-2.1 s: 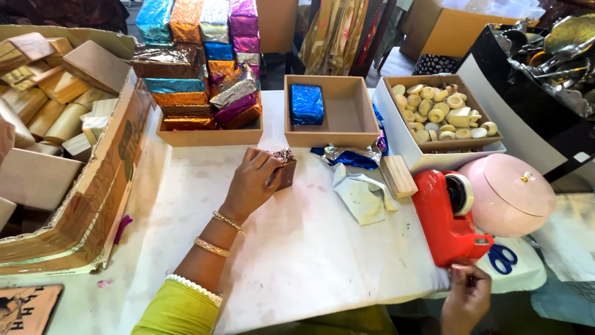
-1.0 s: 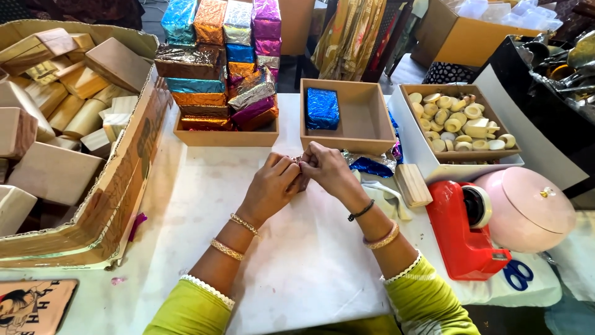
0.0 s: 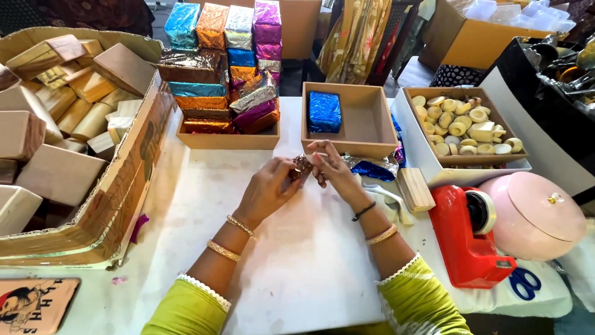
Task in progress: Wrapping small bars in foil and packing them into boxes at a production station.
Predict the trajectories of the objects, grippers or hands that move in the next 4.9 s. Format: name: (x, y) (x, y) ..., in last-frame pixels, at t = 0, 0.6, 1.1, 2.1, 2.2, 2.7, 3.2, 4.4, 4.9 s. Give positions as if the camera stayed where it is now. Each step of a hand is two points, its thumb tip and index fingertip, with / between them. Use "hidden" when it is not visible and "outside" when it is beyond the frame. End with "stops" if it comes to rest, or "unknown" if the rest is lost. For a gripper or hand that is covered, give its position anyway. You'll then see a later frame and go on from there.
brown foil-wrapped bar: (300, 169) (300, 165) (297, 167) (264, 116) (256, 89) (239, 14) (234, 13) (249, 11) (249, 11)
left hand: (299, 183)/(294, 166) (304, 197)/(290, 153) (305, 190)/(284, 149) (270, 140)/(240, 99) (258, 119)/(230, 72) (229, 38)/outside (218, 37)/(232, 16) (311, 63)/(310, 57) (280, 82)/(277, 61)
right hand: (311, 159)/(308, 152) (316, 158)/(302, 151) (314, 159)/(301, 154) (316, 155)/(294, 163) (315, 156)/(293, 165) (316, 160)/(296, 171) (312, 162)/(291, 174) (312, 163)/(292, 177) (311, 164)/(292, 180)

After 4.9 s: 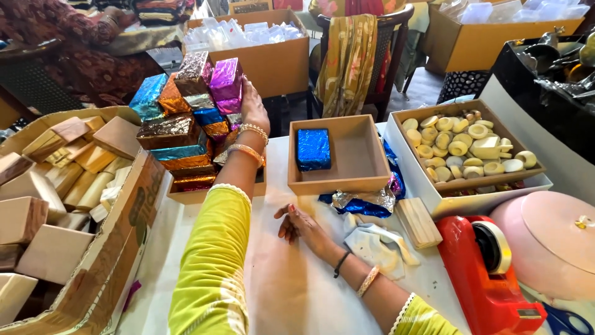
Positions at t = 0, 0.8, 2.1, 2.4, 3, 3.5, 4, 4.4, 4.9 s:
left hand: (264, 118)/(261, 97) (269, 117)/(265, 105) (302, 234)/(302, 220) (303, 234)/(303, 220) (306, 236)/(306, 219) (298, 225)/(297, 216) (276, 219)/(277, 202) (246, 246)/(234, 217) (116, 160)/(109, 160)
right hand: (294, 203)/(278, 220) (289, 202)/(274, 218) (286, 235)/(281, 226) (283, 238)/(281, 225) (287, 238)/(284, 225) (287, 238)/(283, 228) (281, 238)/(279, 232) (283, 240)/(283, 237) (288, 244)/(288, 241)

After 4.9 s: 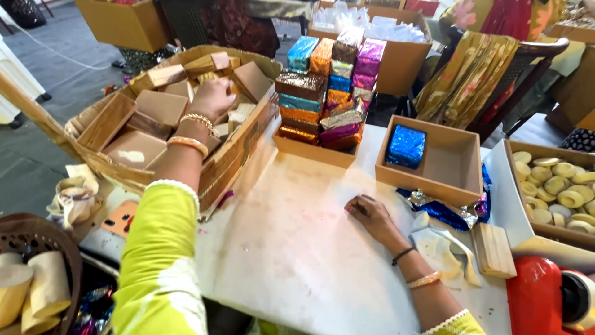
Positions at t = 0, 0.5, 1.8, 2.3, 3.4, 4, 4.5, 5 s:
wooden box base with two holes: hidden hidden (377, 194) (385, 198) (382, 199) (375, 220) (375, 220) (367, 225)
wooden box lid: hidden hidden (374, 190) (377, 195) (388, 208) (381, 210) (371, 189) (362, 178)
white cloth: (443, 253) (443, 253) (443, 253) (443, 253) (443, 253) (433, 253) (421, 205) (373, 211)
left hand: (239, 95)/(233, 93) (236, 117)/(237, 109) (372, 213)/(372, 171) (367, 189)/(378, 178) (368, 216)/(376, 187) (376, 231)/(375, 190) (368, 189)/(356, 190) (354, 175)/(347, 179)
right hand: (349, 210)/(349, 208) (348, 206)/(348, 207) (365, 194)/(372, 178) (392, 179)/(389, 173) (377, 191)/(394, 169) (391, 207)/(402, 194) (411, 203)/(419, 185) (358, 217)/(359, 211)

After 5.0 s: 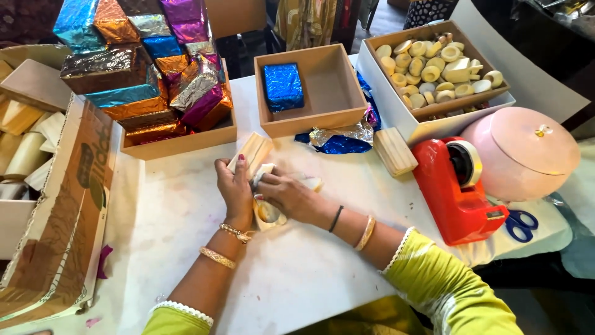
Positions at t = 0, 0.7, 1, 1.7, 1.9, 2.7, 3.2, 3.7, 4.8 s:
wooden box base with two holes: (268, 214) (265, 173) (287, 172) (287, 172) (287, 172) (287, 172) (287, 172) (287, 169) (285, 163)
wooden box lid: (250, 155) (241, 151) (242, 154) (249, 150) (251, 149) (250, 147) (246, 145) stops
white cloth: (274, 186) (275, 169) (319, 152) (338, 162) stops
small round wooden cup: hidden hidden hidden hidden hidden hidden (331, 112) (278, 166) (275, 157)
small round wooden cup: hidden hidden hidden hidden hidden hidden (338, 109) (298, 151) (295, 167)
left hand: (240, 157)/(236, 163) (233, 153)/(229, 160) (242, 156)/(230, 156) (259, 163)/(242, 149) (259, 163)/(244, 149) (261, 160)/(249, 147) (260, 159)/(253, 147) (261, 158)/(261, 151) (254, 153)/(234, 134)
right hand: (262, 201)/(261, 194) (265, 195)/(281, 187) (306, 138)/(321, 141) (414, 107)/(420, 89) (413, 108)/(415, 90) (417, 77)/(423, 62) (336, 109)/(340, 95) (295, 165)/(287, 150) (305, 185)/(304, 158)

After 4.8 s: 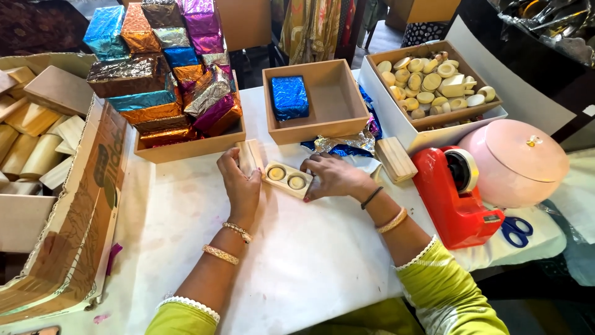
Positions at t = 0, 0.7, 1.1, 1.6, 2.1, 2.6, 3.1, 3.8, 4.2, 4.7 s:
wooden box base with two holes: (286, 179) (292, 185) (292, 195) (288, 192) (285, 179) (298, 166) hidden hidden hidden hidden
wooden box lid: (249, 158) (279, 173) (290, 186) (288, 183) (285, 171) (297, 157) hidden hidden hidden hidden
left hand: (256, 168)/(237, 150) (274, 178)/(271, 168) (293, 203)/(285, 166) (292, 199)/(281, 163) (271, 205)/(248, 163) (236, 305)/(213, 270) outside outside outside unknown
right hand: (306, 201)/(304, 174) (307, 197)/(300, 161) (317, 174)/(323, 163) (299, 202)/(291, 175) (298, 189)/(300, 163) (307, 173)/(313, 157) unknown

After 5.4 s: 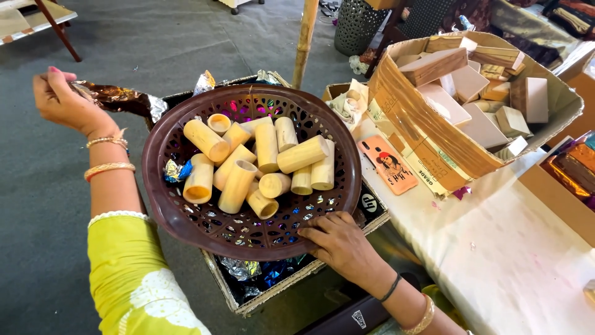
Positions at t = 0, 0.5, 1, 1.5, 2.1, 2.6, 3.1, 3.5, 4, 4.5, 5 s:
brown foil sheet: (119, 99) (77, 57) (216, 16) outside outside outside outside outside outside outside outside
left hand: (50, 73)/(65, 79) (65, 62)/(87, 77) (277, 26)/(262, 53) outside outside outside outside outside outside outside outside
right hand: (312, 253)/(300, 231) (306, 250)/(302, 223) (349, 267)/(341, 227) outside outside outside outside outside outside outside outside

